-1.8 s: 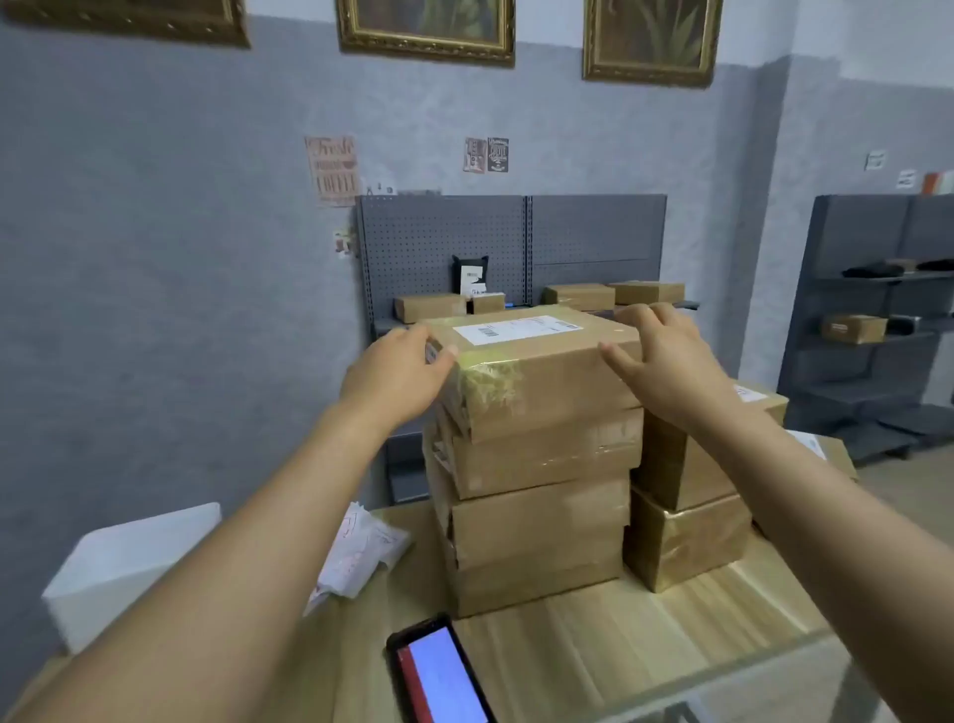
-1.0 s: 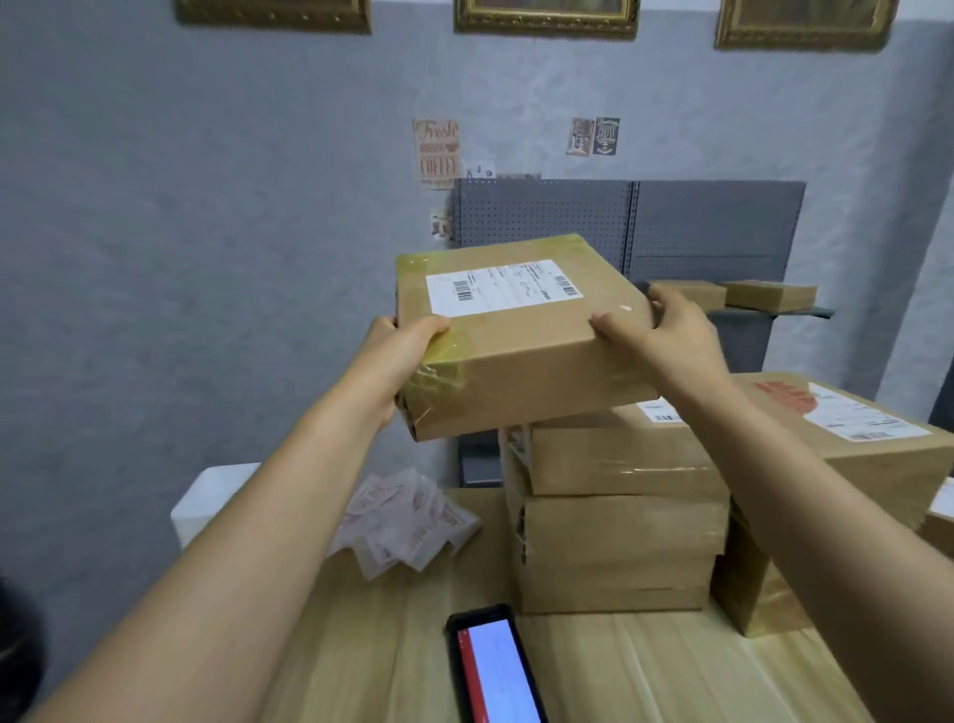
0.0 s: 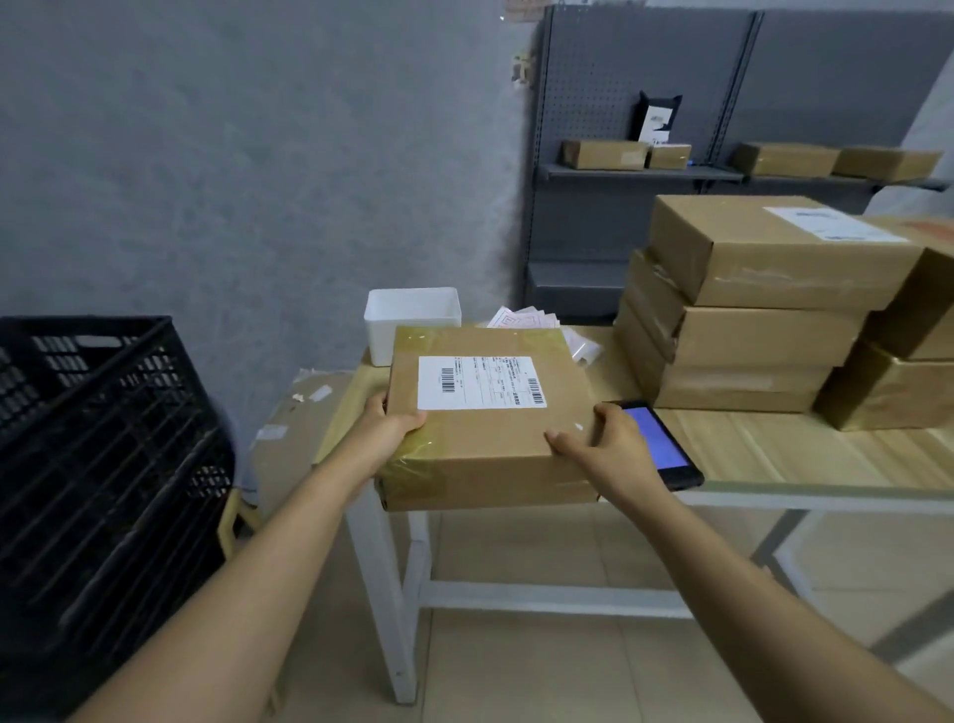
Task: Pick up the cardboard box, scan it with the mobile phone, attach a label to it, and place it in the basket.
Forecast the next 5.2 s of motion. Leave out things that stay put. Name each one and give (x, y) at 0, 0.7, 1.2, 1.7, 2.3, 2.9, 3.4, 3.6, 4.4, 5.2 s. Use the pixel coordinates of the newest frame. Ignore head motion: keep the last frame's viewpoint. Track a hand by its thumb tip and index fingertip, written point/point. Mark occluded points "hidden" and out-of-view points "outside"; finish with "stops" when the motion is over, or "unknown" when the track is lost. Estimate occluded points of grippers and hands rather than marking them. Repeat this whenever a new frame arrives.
cardboard box with yellow tape: (486, 413) (477, 419) (473, 420) (475, 420) (485, 420) (487, 419) (488, 420) (488, 417) (485, 433) (485, 433)
black mobile phone: (657, 443) (639, 435) (636, 402) (611, 375) (633, 391) (643, 389) (632, 393) (647, 412) (621, 418) hidden
white label with red characters: hidden hidden hidden (521, 319) (521, 319) (521, 319) (521, 319) (521, 319) (521, 319) (498, 321)
left hand: (424, 408)/(401, 385) (413, 393)/(381, 388) (416, 393)/(382, 390) (419, 392)/(389, 390) (418, 395)/(386, 392) (419, 393)/(386, 390) (418, 393)/(384, 388) (419, 393)/(384, 387) (451, 329)/(458, 330) (444, 289)/(449, 293)
right hand: (550, 429)/(585, 410) (610, 458)/(665, 425) (607, 410)/(655, 396) (610, 413)/(603, 343) (631, 431)/(629, 361) (634, 428)/(640, 360) (614, 425)/(644, 374) (619, 430)/(666, 394) (586, 416)/(633, 398) (497, 314)/(506, 307)

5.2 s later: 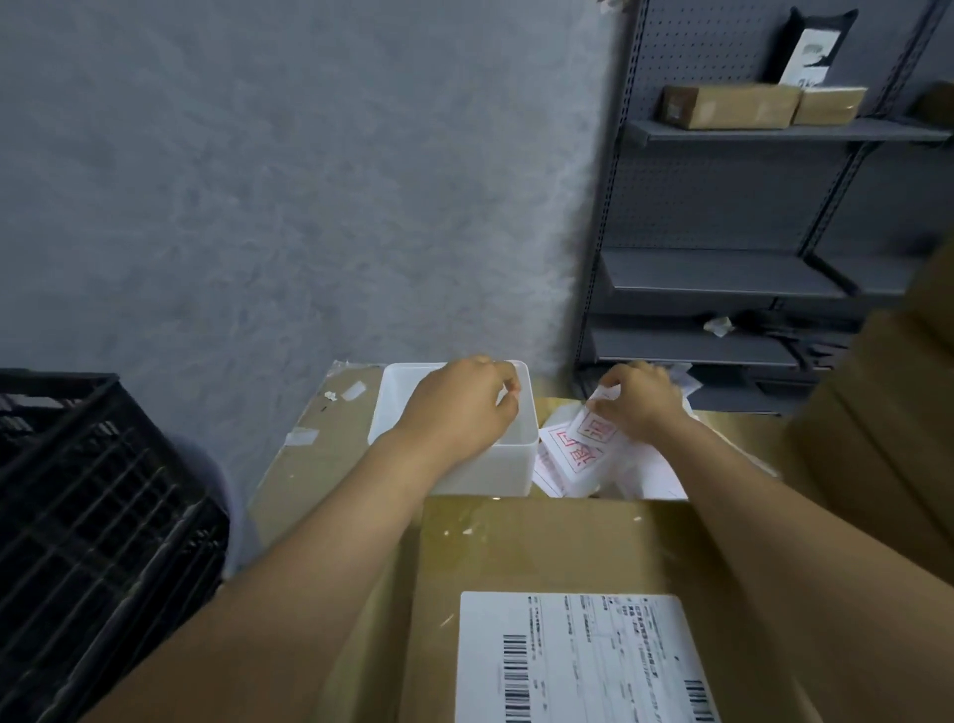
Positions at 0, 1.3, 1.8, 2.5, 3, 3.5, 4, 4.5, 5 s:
white label with red characters: (596, 425) (702, 418) (757, 467) (712, 504) (438, 438) (451, 422) (643, 438) (596, 516) (576, 532)
translucent label backing paper: hidden hidden hidden (704, 491) (564, 370) hidden hidden hidden hidden
left hand: (509, 386)/(516, 385) (653, 430)/(647, 425) (728, 400)/(728, 409) (686, 422)/(688, 447) (404, 403)/(413, 419) (414, 394)/(428, 408) (593, 436)/(565, 429) (547, 500)/(539, 485) (544, 522)/(544, 499)
right hand: (590, 397)/(603, 380) (715, 391)/(725, 372) (738, 410)/(719, 406) (711, 433)/(690, 442) (580, 345)/(572, 362) (494, 400)/(469, 370) (669, 416)/(666, 420) (605, 481)/(615, 500) (601, 488)/(615, 506)

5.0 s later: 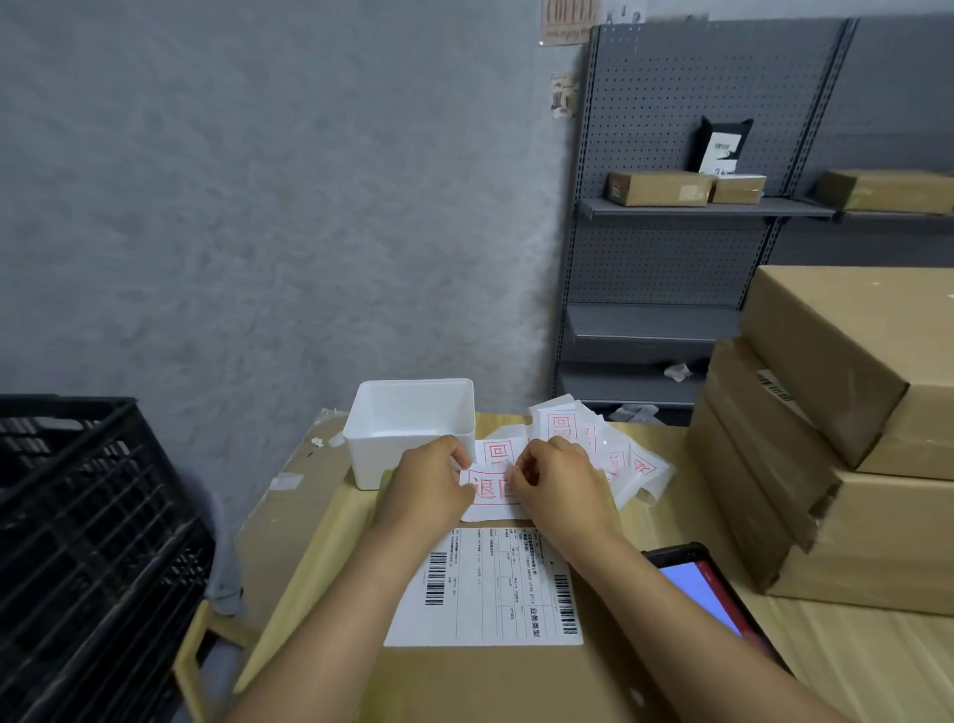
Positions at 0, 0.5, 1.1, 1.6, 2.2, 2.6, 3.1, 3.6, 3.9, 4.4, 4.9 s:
cardboard box with yellow tape: (492, 611) (492, 611) (494, 609) (395, 619) outside outside outside (17, 546) (50, 556) outside outside
white label with red characters: (493, 490) (492, 492) (494, 490) (385, 478) outside outside outside (39, 474) (68, 487) (21, 481) hidden
left hand: (470, 484)/(470, 466) (475, 490)/(473, 460) (384, 510)/(363, 499) (245, 537)/(241, 536) outside outside outside outside (2, 520)/outside outside/(16, 464) outside/(21, 382)
right hand: (512, 458)/(523, 472) (509, 494)/(503, 473) (585, 516)/(607, 493) (493, 517)/(512, 484) outside outside outside/(31, 427) (49, 488)/(102, 488) (69, 519)/(131, 502) (16, 490)/(52, 455) (20, 442)/(55, 397)

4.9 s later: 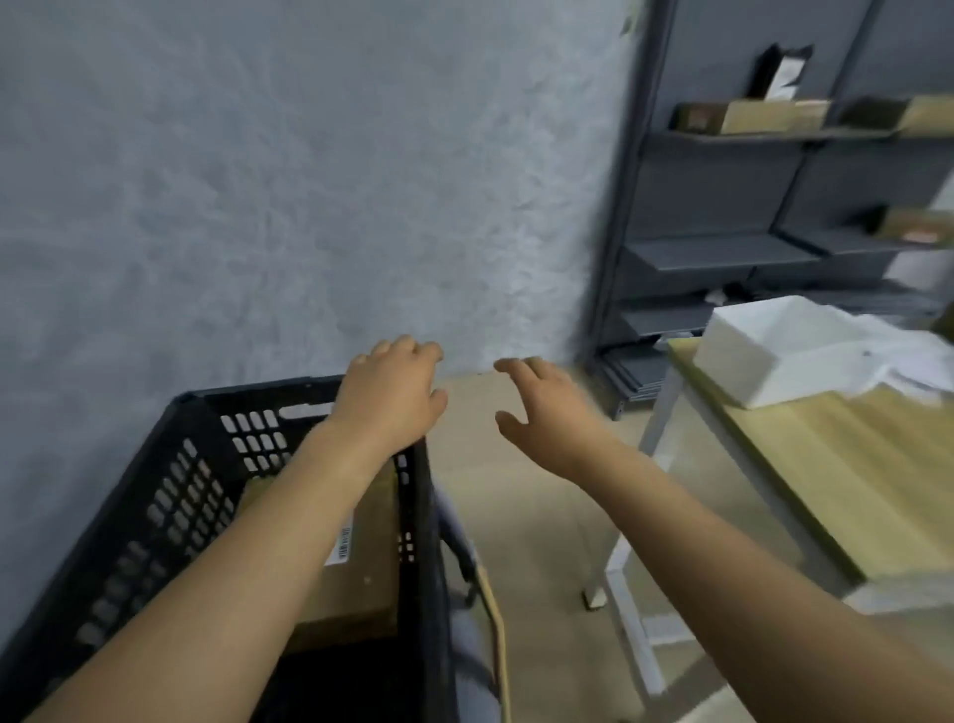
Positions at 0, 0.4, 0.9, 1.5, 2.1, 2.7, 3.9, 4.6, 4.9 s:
left hand: (443, 381)/(439, 346) (939, 414)/(910, 364) outside outside outside outside outside outside/(880, 435) outside/(895, 429)
right hand: (497, 408)/(496, 356) outside outside outside outside outside outside outside outside

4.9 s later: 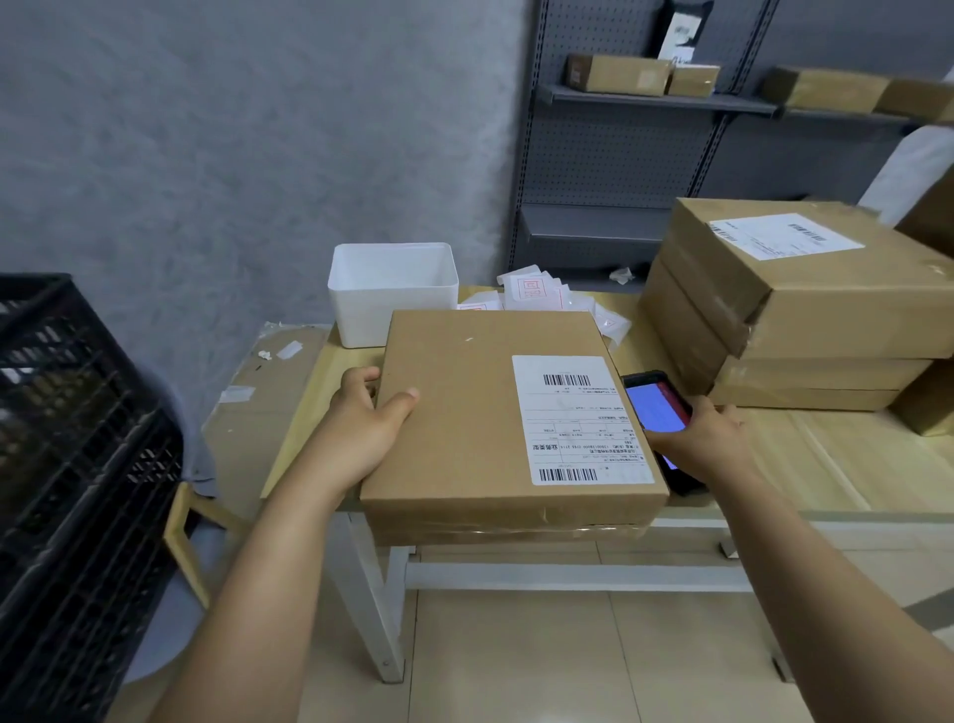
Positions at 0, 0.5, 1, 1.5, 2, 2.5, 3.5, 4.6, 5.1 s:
black mobile phone: (665, 423) (688, 394) (755, 502) (780, 534) (723, 468) (666, 435) (663, 443) stops
white label with red characters: (537, 292) (537, 292) (537, 292) (537, 292) (537, 292) (537, 292) (533, 284) (549, 220) (547, 252)
left hand: (410, 383)/(377, 367) (416, 398)/(376, 364) (429, 456)/(372, 416) (415, 470)/(373, 426) (402, 404)/(364, 375) (409, 328)/(395, 329) (505, 296)/(500, 296) (534, 270)/(522, 262) (521, 267)/(526, 255)
right hand: (633, 429)/(684, 409) (642, 395)/(702, 399) (675, 515)/(777, 503) (685, 530)/(795, 529) (667, 447)/(737, 484) (629, 429)/(697, 428) (544, 287)/(562, 291) (559, 241)/(565, 256) (524, 264)/(542, 248)

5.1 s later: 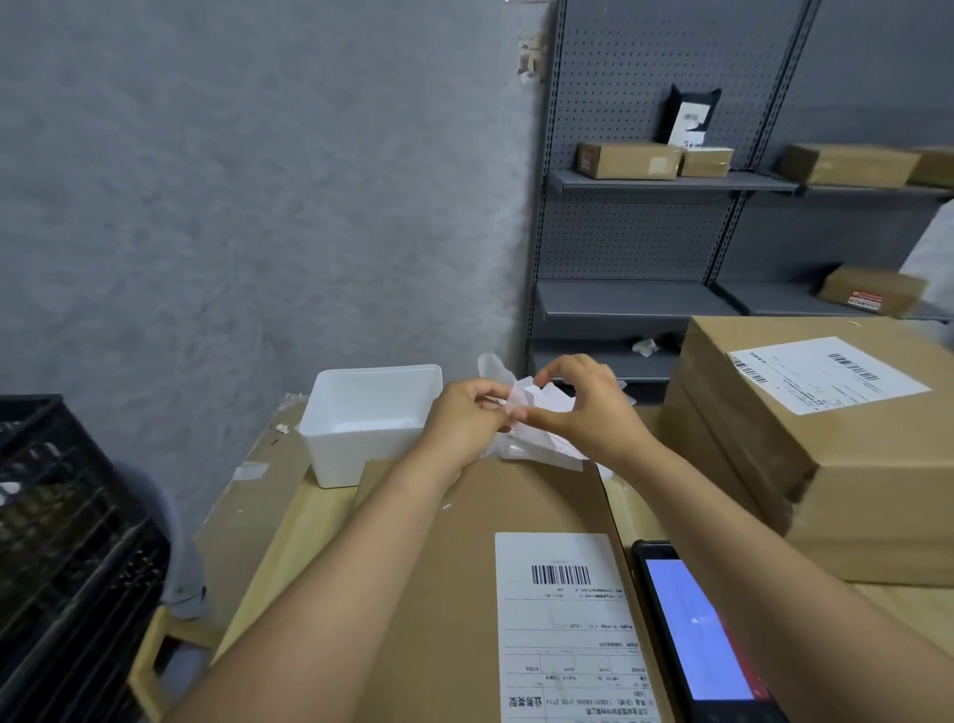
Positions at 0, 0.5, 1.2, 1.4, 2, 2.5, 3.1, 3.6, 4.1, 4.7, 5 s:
plain cardboard box with shipping label: (492, 596) (492, 596) (492, 596) (492, 596) (492, 596) (492, 596) (492, 596) (492, 596) (492, 596) (501, 616) (500, 607)
white label with red characters: (537, 405) (538, 380) (543, 376) (510, 378) (486, 398) (499, 408) (507, 466) (506, 486) stops
translucent label backing paper: (498, 376) (502, 378) (360, 402) hidden hidden hidden hidden hidden hidden hidden hidden
left hand: (512, 411)/(517, 399) (469, 405)/(495, 396) (342, 387)/(347, 387) (364, 382)/(337, 352) (458, 396)/(467, 386) (476, 412)/(477, 418) (478, 459)/(464, 480) (480, 466)/(455, 482) (498, 475)/(513, 444) (409, 485)/(409, 462) (370, 530)/(350, 512)
right hand: (514, 411)/(536, 387) (564, 374)/(565, 384) (567, 377)/(561, 383) (537, 379)/(533, 383) (471, 427)/(485, 403) (520, 416)/(530, 429) (529, 448)/(552, 470) (519, 466)/(553, 474) (518, 476)/(509, 448) (587, 516)/(611, 481) (591, 543)/(638, 541)

